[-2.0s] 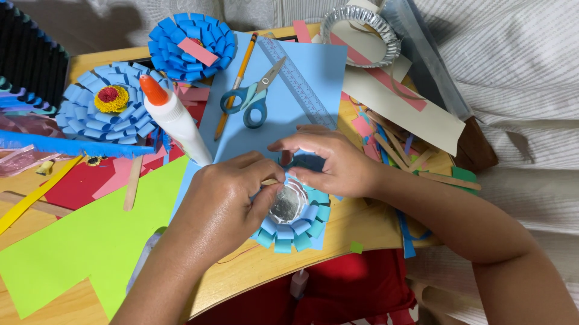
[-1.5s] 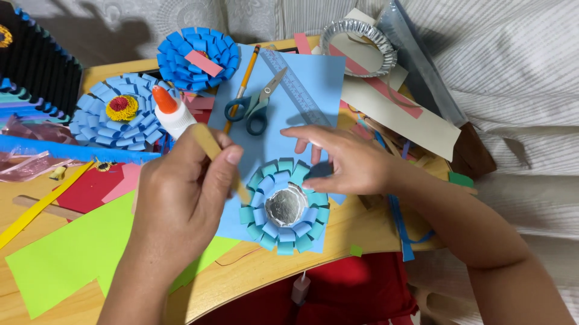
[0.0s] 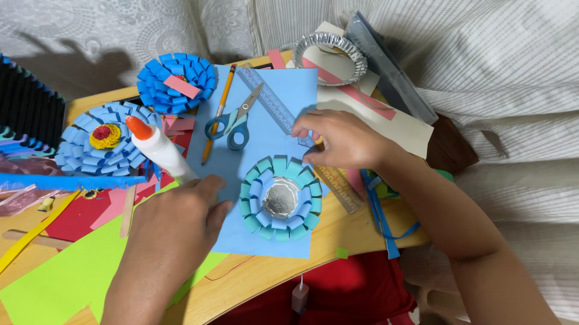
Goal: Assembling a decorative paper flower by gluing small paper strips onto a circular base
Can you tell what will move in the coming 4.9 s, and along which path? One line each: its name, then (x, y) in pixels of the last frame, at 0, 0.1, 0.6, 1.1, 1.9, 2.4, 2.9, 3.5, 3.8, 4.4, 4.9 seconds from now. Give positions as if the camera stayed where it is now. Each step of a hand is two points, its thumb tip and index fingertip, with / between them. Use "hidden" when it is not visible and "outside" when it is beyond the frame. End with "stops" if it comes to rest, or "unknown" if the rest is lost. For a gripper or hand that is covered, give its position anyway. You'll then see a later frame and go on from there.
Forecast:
white glue bottle with orange tip: (163, 151) (163, 151) (163, 151) (163, 151) (164, 152) (157, 137) (134, 129) (116, 144) (145, 139) (153, 140) (154, 141)
small light blue paper strip: (306, 141) (306, 141) (306, 141) (306, 141) (304, 138) (296, 140) (282, 148) (272, 168) (269, 174) (268, 178) (268, 179)
left hand: (225, 207)/(216, 195) (228, 197)/(221, 193) (139, 146)/(69, 114) (200, 163)/(117, 111) (190, 176)/(157, 141) (185, 168)/(153, 136) (162, 163)/(124, 139) (83, 142)/(99, 122) (162, 150)/(138, 127) (178, 155)/(154, 135) (181, 154)/(156, 135)
right hand: (308, 161)/(299, 139) (307, 160)/(297, 140) (305, 160)/(293, 135) (308, 159)/(296, 130) (311, 155)/(296, 135) (306, 146)/(299, 142) (292, 157)/(285, 146) (283, 179)/(273, 162) (280, 183)/(268, 169) (279, 187)/(264, 171) (278, 187)/(263, 172)

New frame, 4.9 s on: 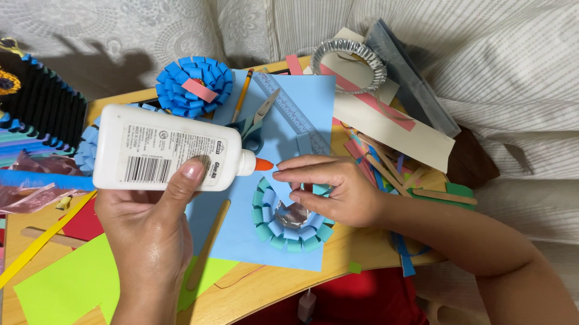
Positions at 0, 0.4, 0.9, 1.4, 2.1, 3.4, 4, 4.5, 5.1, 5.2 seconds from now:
white glue bottle with orange tip: (174, 150) (173, 150) (174, 150) (174, 149) (174, 149) (170, 151) (154, 171) (146, 159) (182, 162) (189, 166)
small light blue paper strip: (282, 188) (282, 186) (282, 185) (281, 184) (282, 185) (281, 177) (286, 162) (288, 152) stops
left hand: (197, 161)/(174, 141) (197, 161)/(172, 141) (198, 161)/(171, 140) (201, 160)/(175, 140) (200, 161)/(175, 142) (194, 158)/(171, 140) (180, 161)/(196, 136) (189, 163)/(194, 162) (184, 186)/(213, 165) (191, 190)/(221, 170)
right hand: (291, 195)/(278, 180) (292, 194)/(278, 178) (291, 194)/(277, 178) (292, 193)/(278, 177) (291, 193)/(277, 177) (295, 188)/(282, 172) (300, 176)/(290, 163) (304, 162)/(294, 149) (303, 165)/(297, 152) (302, 167)/(297, 153)

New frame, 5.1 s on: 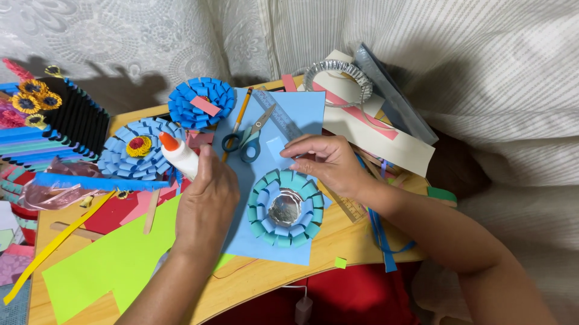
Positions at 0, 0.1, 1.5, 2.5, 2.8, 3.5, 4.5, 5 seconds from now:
small light blue paper strip: (280, 153) (280, 154) (288, 186) (288, 200) (288, 202) (288, 202) (283, 195) (283, 195)
left hand: (188, 187)/(214, 170) (194, 190)/(221, 173) (276, 197)/(280, 195) (284, 204)/(276, 213) (283, 203)/(278, 209) (283, 203)/(279, 209) (279, 199)/(274, 205) (279, 197)/(275, 204)
right hand: (290, 168)/(285, 156) (289, 169)/(285, 157) (301, 182)/(296, 160) (298, 200)/(287, 171) (297, 201)/(284, 169) (297, 203)/(283, 170) (294, 191)/(282, 166) (288, 199)/(285, 189)

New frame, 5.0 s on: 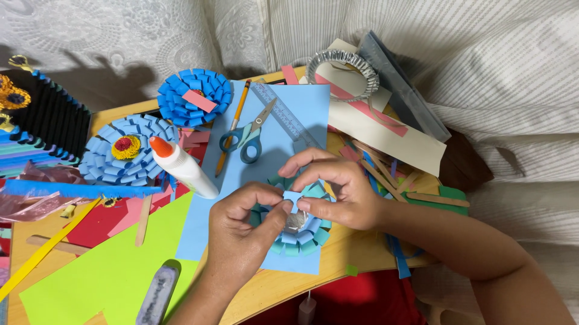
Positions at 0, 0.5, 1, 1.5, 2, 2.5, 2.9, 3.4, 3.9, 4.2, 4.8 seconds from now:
small light blue paper strip: (292, 200) (293, 200) (292, 200) (292, 202) (291, 202) (294, 206) (293, 204) (292, 183) (288, 185) (288, 187) (290, 190)
left hand: (287, 203)/(283, 211) (287, 203)/(284, 212) (284, 200)/(283, 195) (285, 199)/(285, 199) (284, 199)/(285, 201) (287, 205)/(288, 207) (283, 200)/(284, 196) (284, 193)/(282, 183) (291, 198)/(284, 189) (295, 203)/(286, 190) (300, 208)/(284, 195)
right hand: (298, 205)/(294, 194) (297, 201)/(296, 194) (294, 200)/(295, 196) (294, 199)/(293, 197) (299, 197)/(290, 189) (298, 199)/(296, 200) (296, 198)/(297, 202) (300, 177)/(300, 178) (295, 181)/(294, 183) stops

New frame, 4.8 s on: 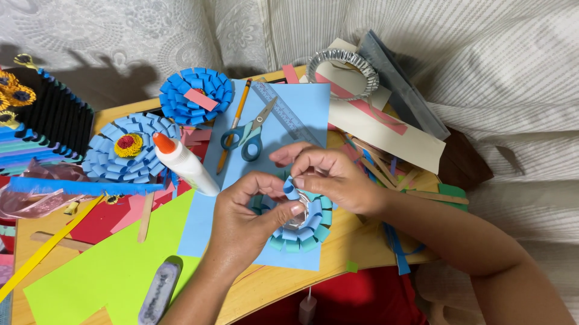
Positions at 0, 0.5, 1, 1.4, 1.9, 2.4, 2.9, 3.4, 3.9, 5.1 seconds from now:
small light blue paper strip: (290, 188) (290, 185) (285, 178) (279, 174) (279, 177) (282, 189) (281, 193) stops
left hand: (300, 205)/(285, 192) (296, 198)/(281, 192) (286, 190)/(278, 174) (274, 184)/(271, 170) (270, 182)/(275, 165) (276, 193)/(281, 183) (273, 196)/(282, 187) (272, 196)/(278, 188) (213, 169)/(217, 168) (234, 212)/(228, 201)
right hand: (296, 181)/(296, 184) (296, 180)/(295, 182) (294, 176)/(293, 174) (294, 175)/(287, 168) (307, 187)/(293, 160) (300, 185)/(279, 173) (291, 197)/(282, 187) (284, 199)/(283, 186) stops

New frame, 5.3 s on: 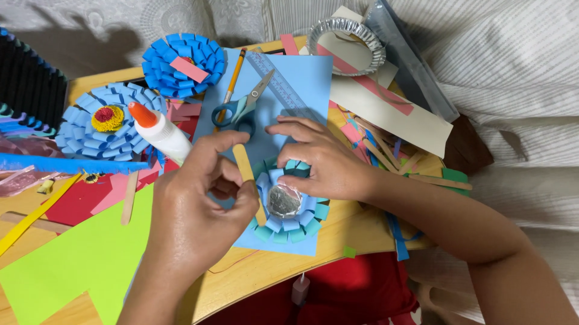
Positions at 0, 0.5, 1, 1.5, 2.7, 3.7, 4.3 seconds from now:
wooden craft stick: (249, 182) (261, 178) (263, 181) (264, 183) (262, 178) (262, 178) (244, 172)
left hand: (244, 188)/(244, 145) (257, 187)/(255, 181) (258, 190)/(264, 183) (257, 193)/(265, 188) (260, 184)/(268, 178) (258, 189)/(264, 182) (239, 180)/(248, 171)
right hand: (278, 182)/(284, 169) (280, 181)/(285, 166) (280, 181)/(283, 166) (277, 175)/(280, 168) (289, 192)/(277, 168) stops

